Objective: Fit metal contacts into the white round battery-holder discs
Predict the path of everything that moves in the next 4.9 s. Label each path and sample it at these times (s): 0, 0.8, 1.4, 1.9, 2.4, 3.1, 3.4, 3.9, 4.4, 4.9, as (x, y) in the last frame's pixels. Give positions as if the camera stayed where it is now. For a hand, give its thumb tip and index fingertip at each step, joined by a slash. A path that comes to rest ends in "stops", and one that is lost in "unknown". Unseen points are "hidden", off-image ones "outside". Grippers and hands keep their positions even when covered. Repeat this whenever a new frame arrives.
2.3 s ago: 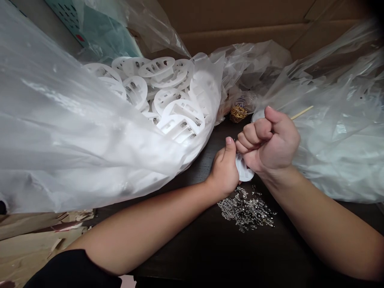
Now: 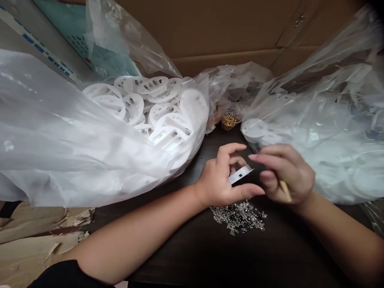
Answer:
white round battery-holder disc: (241, 174) (250, 192) (252, 194) (245, 170) (238, 167) (234, 170) stops
thin wooden stick: (284, 187) (278, 220) (279, 221) (275, 169) (321, 125) (271, 121) (270, 123) (261, 126) (273, 126) (270, 125)
left hand: (264, 194)/(245, 148) (268, 212)/(261, 185) (270, 223)/(265, 187) (250, 162)/(243, 163) (242, 169)/(243, 157) (238, 164)/(238, 161) stops
right hand: (261, 171)/(251, 160) (260, 196)/(255, 192) (267, 196)/(259, 199) (250, 161)/(243, 156) (290, 107)/(295, 148) (251, 108)/(257, 143) (244, 116)/(255, 144) (236, 121)/(250, 145) (248, 119)/(258, 143) (244, 120)/(256, 143)

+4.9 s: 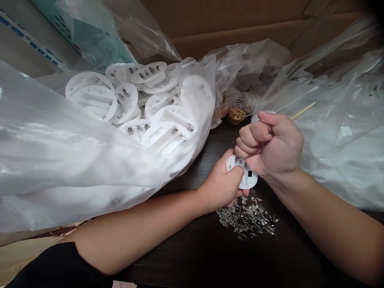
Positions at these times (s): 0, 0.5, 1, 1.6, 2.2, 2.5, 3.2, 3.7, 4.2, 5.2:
white round battery-holder disc: (243, 173) (242, 173) (243, 173) (242, 172) (245, 172) (242, 157) (236, 152) (241, 168) (237, 168) (248, 169)
thin wooden stick: (293, 118) (289, 121) (284, 122) (302, 123) (312, 118) (276, 158) (287, 166) (322, 207) (340, 229) (331, 196)
small silver metal contact: hidden hidden hidden (239, 161) (242, 160) (243, 143) (252, 151) (263, 167) (272, 178) (264, 170)
left hand: (247, 167)/(247, 160) (246, 166)/(246, 161) (247, 165)/(246, 161) (246, 171)/(246, 163) (247, 174)/(247, 161) (237, 145)/(247, 150) (242, 148)/(239, 147) (255, 174)/(258, 162) (249, 168)/(247, 167) (258, 176)/(263, 170)
right hand: (259, 112)/(272, 140) (253, 115)/(266, 143) (249, 118)/(265, 144) (268, 114)/(278, 145) (277, 103)/(285, 141) (246, 152)/(241, 140) (253, 153)/(253, 150) (261, 174)/(272, 171) (264, 181)/(275, 182) (259, 175)/(266, 168)

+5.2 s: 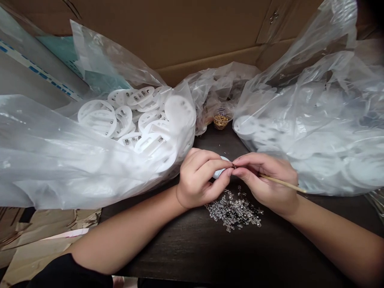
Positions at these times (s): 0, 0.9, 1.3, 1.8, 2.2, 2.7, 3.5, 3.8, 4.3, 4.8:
thin wooden stick: (280, 182) (263, 189) (259, 184) (264, 182) (258, 191) (256, 191) (250, 191) (252, 190) stops
left hand: (231, 171)/(231, 166) (228, 170)/(227, 170) (227, 171)/(225, 173) (225, 168)/(225, 167) (227, 168)/(228, 166) (225, 167)/(228, 164) stops
right hand: (232, 171)/(234, 164) (230, 172)/(231, 168) (229, 170)/(230, 168) (232, 168)/(228, 161) (231, 176)/(229, 166) (232, 172)/(225, 161) (230, 169)/(225, 157) stops

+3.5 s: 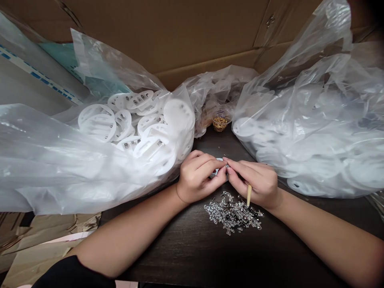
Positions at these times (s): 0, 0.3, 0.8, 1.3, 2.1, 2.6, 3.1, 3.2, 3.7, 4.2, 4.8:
thin wooden stick: (249, 194) (252, 193) (255, 192) (252, 192) (249, 181) (245, 189) (231, 207) (237, 210) (287, 180) (290, 175) (262, 168)
small silver metal contact: hidden hidden hidden hidden hidden hidden hidden hidden (252, 185) (255, 181) (222, 154)
left hand: (225, 169)/(227, 167) (225, 169)/(226, 166) (226, 169)/(226, 166) (224, 168)/(224, 166) (224, 166)/(225, 163) (220, 165)/(224, 162) (224, 177)/(219, 150) (224, 179)/(220, 153) (230, 183)/(222, 160) (230, 172)/(228, 167) (206, 145)/(235, 186)
right hand: (230, 171)/(224, 160) (229, 171)/(224, 162) (231, 170)/(228, 163) (229, 171)/(227, 161) (230, 165)/(225, 160) (240, 182)/(242, 184) (229, 194)/(228, 195) (230, 195)/(224, 194) (255, 185)/(248, 183) (258, 180)/(258, 181) (226, 157)/(221, 152)

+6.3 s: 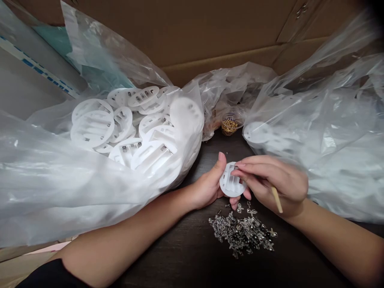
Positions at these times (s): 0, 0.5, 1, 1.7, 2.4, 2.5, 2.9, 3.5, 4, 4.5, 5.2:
thin wooden stick: (275, 197) (271, 206) (262, 202) (271, 194) (268, 204) (265, 201) (260, 202) (269, 184) (257, 189) (286, 134) (288, 134)
small silver metal contact: (235, 167) (235, 169) (232, 170) (234, 171) (236, 172) (235, 172) (232, 169) (232, 170) (229, 170) (228, 173) (234, 176)
left hand: (221, 152)/(250, 190) (222, 156)/(244, 194) (220, 154)/(243, 189) (224, 155)/(243, 181) (221, 154)/(242, 182) (222, 155)/(242, 182) (224, 154)/(246, 193) (231, 159)/(248, 190) (227, 160)/(242, 188) (225, 162)/(244, 192) (261, 195)/(240, 199)
right hand: (240, 173)/(238, 170) (240, 172)/(231, 169) (237, 176)/(233, 171) (239, 175)/(239, 171) (240, 176)/(242, 171) (239, 175)/(240, 169) (238, 177)/(235, 169) (237, 172)/(237, 172) (232, 175)/(233, 171) (265, 111)/(266, 156) (259, 116)/(263, 153)

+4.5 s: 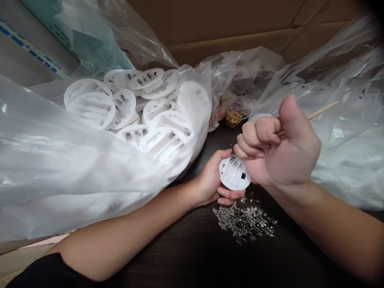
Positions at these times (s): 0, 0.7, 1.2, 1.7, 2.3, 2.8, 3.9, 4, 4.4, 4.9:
white round battery-holder disc: (235, 172) (242, 174) (238, 175) (238, 175) (238, 175) (244, 175) (251, 190) (250, 189) (246, 188) (245, 184)
thin wooden stick: (308, 118) (312, 117) (303, 125) (299, 133) (301, 130) (368, 158) (310, 231) (308, 226) (289, 224) (292, 218)
small silver metal contact: (235, 162) (243, 166) hidden hidden hidden hidden hidden hidden hidden hidden
left hand: (231, 152)/(251, 181) (272, 183)/(248, 188) (242, 187)/(246, 185) (244, 189)/(237, 180) (245, 188)/(239, 182) (245, 186)/(249, 175) (241, 192)/(238, 186) (239, 188)/(236, 185) (238, 183)/(234, 182) (235, 182)/(233, 178)
right hand: (288, 93)/(281, 143) (281, 98)/(278, 140) (268, 112)/(276, 148) (262, 120)/(272, 155) (268, 118)/(274, 152) (284, 145)/(283, 157) (268, 190)/(261, 186) (267, 190)/(258, 185) (262, 190)/(250, 184) (260, 187)/(253, 181)

